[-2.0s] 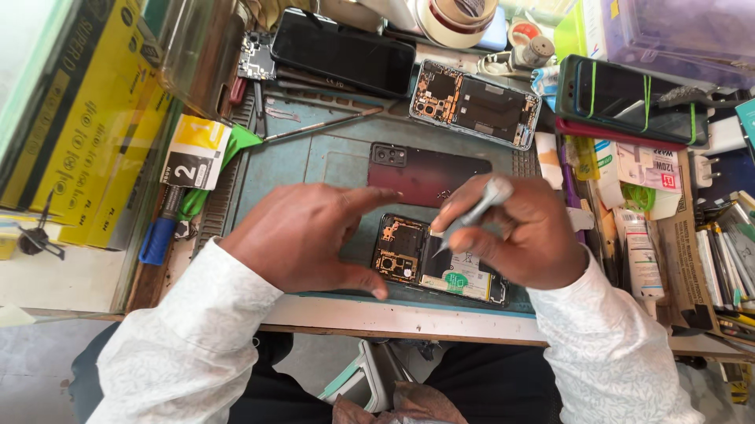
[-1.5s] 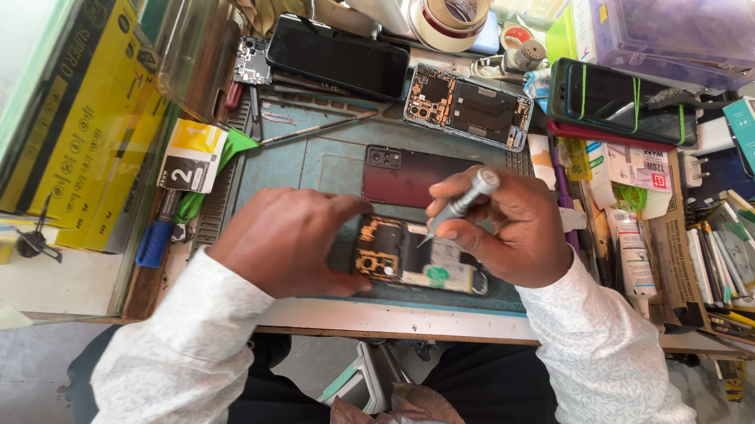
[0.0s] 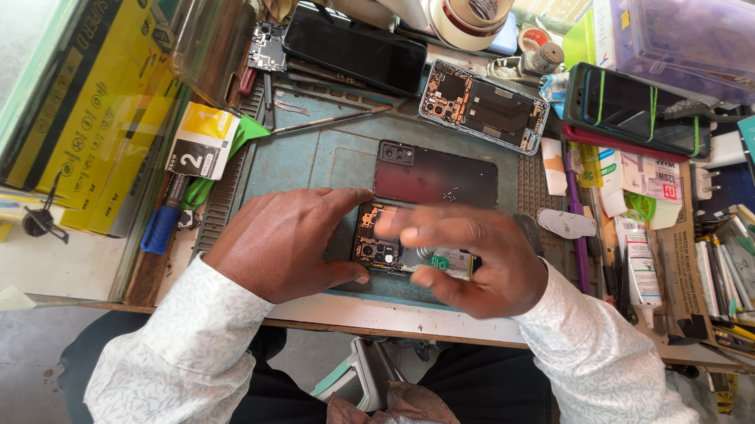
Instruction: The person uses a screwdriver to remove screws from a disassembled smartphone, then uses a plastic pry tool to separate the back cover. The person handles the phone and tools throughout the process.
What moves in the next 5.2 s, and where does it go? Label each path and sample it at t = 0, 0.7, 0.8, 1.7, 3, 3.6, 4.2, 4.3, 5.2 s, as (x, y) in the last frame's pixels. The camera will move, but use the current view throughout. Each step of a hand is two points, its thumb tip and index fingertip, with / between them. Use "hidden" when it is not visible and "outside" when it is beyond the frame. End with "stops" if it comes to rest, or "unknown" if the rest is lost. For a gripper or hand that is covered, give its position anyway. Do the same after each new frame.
right hand: (418, 280)/(411, 235) (442, 244)/(411, 221) (431, 253)/(414, 221) (449, 236)/(411, 215) (439, 244)/(413, 220) (437, 246)/(408, 221) (414, 274)/(412, 224) (417, 268)/(412, 214) (424, 263)/(420, 192)

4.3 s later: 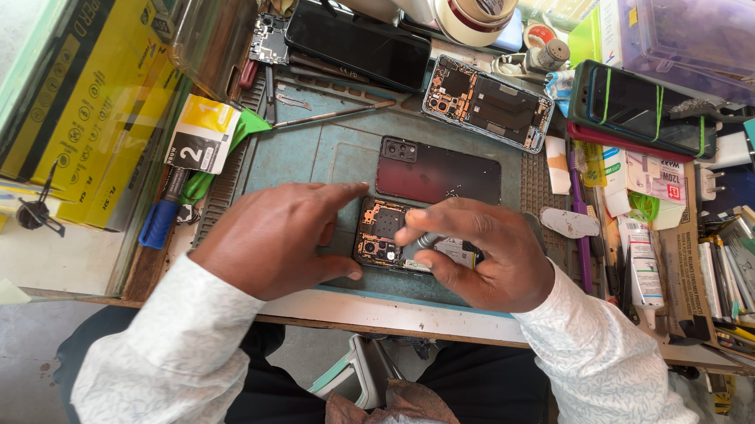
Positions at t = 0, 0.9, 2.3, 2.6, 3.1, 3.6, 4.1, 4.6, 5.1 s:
silver precision screwdriver: (426, 241) (431, 238) (498, 142) (499, 143) (497, 147) stops
left hand: (354, 277)/(363, 183) (356, 279)/(362, 182) (363, 279)/(369, 192) (361, 281)/(367, 193) (365, 279)/(372, 190) (372, 275)/(378, 185) (373, 282)/(381, 191) stops
right hand: (418, 267)/(413, 212) (425, 262)/(422, 190) (481, 151)/(497, 130) (485, 148)/(497, 133) (480, 152)/(492, 136) (478, 153)/(489, 137) (480, 151)/(490, 140) stops

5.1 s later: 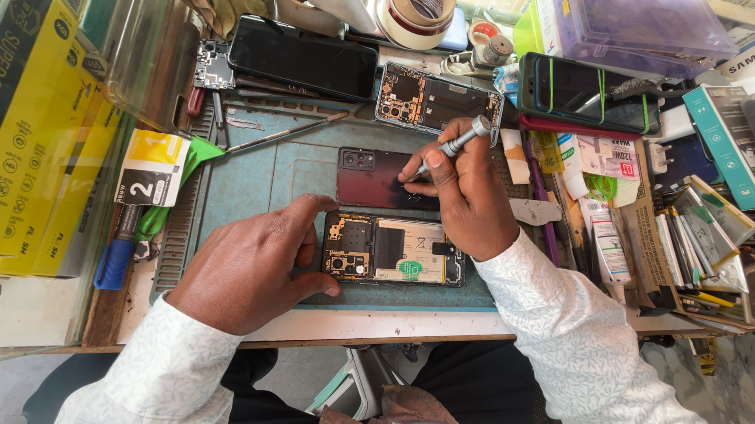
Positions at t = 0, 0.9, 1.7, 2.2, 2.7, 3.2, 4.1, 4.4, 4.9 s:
silver precision screwdriver: (449, 148) (440, 160) (362, 232) (354, 235) (378, 245) (379, 247) (378, 231) (420, 167) (421, 159)
left hand: (337, 293)/(334, 205) (336, 293)/(334, 202) (328, 292)/(327, 205) (329, 291)/(328, 206) (328, 294)/(327, 207) (330, 297)/(321, 215) (326, 298)/(321, 215) (332, 298)/(332, 204) (339, 299)/(346, 202)
right hand: (434, 151)/(440, 141) (425, 177)/(425, 163) (365, 246)/(372, 230) (362, 244)/(368, 233) (384, 250)/(364, 240) (390, 255)/(374, 235) (383, 244)/(377, 228) (401, 183)/(406, 167) (404, 175)/(411, 160)

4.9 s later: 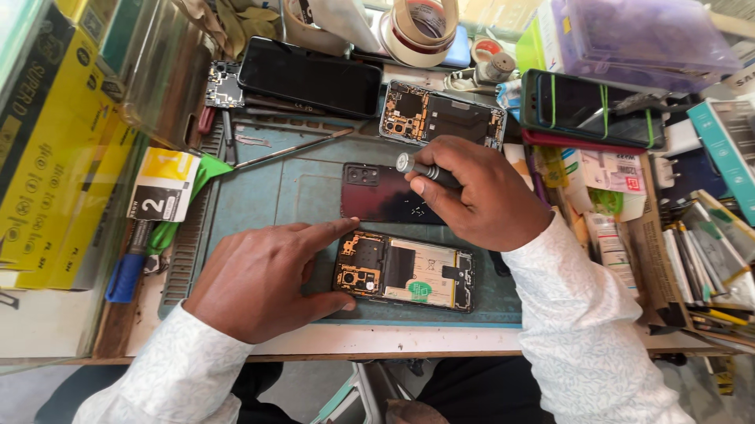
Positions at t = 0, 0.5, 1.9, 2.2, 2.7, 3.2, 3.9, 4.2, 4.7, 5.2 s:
silver precision screwdriver: (427, 171) (427, 178) (424, 226) (423, 224) (419, 212) (417, 208) (369, 236) (352, 239) (355, 233) (358, 231)
opened smartphone with green-stickered battery: (403, 271) (364, 267) (349, 264) (349, 263) (351, 265) (350, 264) (343, 265) stops
left hand: (347, 308)/(354, 213) (310, 304)/(313, 216) (302, 304)/(301, 210) (305, 304)/(303, 209) (301, 311)/(304, 210) (298, 309)/(301, 210) (294, 305)/(294, 207) stops
right hand: (411, 186)/(417, 172) (416, 200)/(425, 169) (414, 248)/(415, 229) (410, 245)/(416, 229) (408, 228)/(408, 210) (411, 217)/(406, 205) (351, 272)/(333, 242) (345, 253)/(333, 237) (342, 251)/(340, 235) (343, 250)/(344, 237)

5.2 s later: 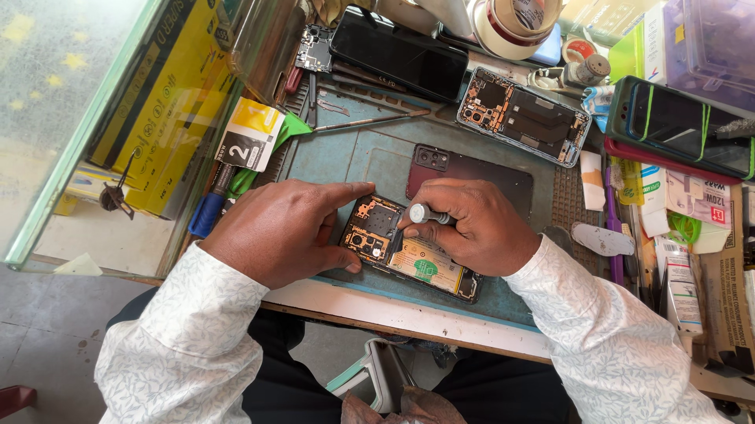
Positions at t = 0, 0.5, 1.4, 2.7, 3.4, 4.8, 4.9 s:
silver precision screwdriver: (429, 216) (430, 216) (440, 231) (527, 138) (498, 188) (504, 207) (506, 200)
left hand: (358, 274)/(374, 181) (358, 274)/(373, 181) (350, 274)/(371, 175) (371, 279)/(383, 182) (359, 271)/(360, 193) stops
right hand: (411, 232)/(414, 219) (412, 232)/(415, 220) (427, 248)/(421, 232) (507, 146)/(524, 136) (486, 210)/(488, 190) (476, 228)/(478, 194) (478, 223)/(475, 177)

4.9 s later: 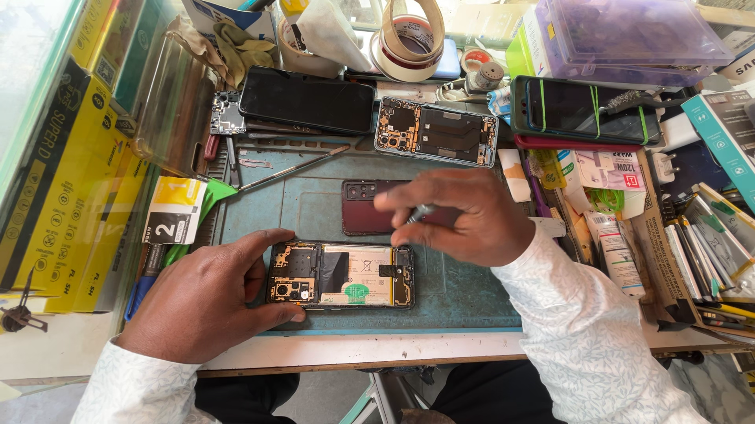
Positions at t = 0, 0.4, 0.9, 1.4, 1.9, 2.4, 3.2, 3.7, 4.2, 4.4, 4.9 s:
silver precision screwdriver: (416, 216) (413, 215) (408, 212) (408, 216) (408, 218) (406, 207) (409, 203) (436, 155) (439, 156) (442, 153) (458, 136)
opened smartphone with green-stickered battery: (341, 274) (341, 273) (342, 273) (343, 275) (343, 274) (343, 273) (343, 273) (342, 272) (344, 273) (346, 271) (351, 248)
left hand: (300, 315)/(291, 238) (299, 314)/(291, 237) (300, 315)/(290, 236) (300, 315)/(293, 234) (301, 315)/(292, 235) (302, 313)/(292, 237) (305, 314)/(294, 232) (304, 312)/(292, 234) (306, 311)/(290, 234) (306, 309)/(287, 235) (315, 294)/(290, 221)
right hand: (398, 242)/(383, 201) (406, 241)/(368, 184) (425, 231)/(373, 185) (421, 227)/(376, 177) (419, 228)/(374, 184) (412, 230)/(388, 146) (411, 226)/(389, 143) (426, 160)/(434, 141) (430, 149)/(439, 142) (433, 149)/(441, 140) (440, 143)/(451, 132)

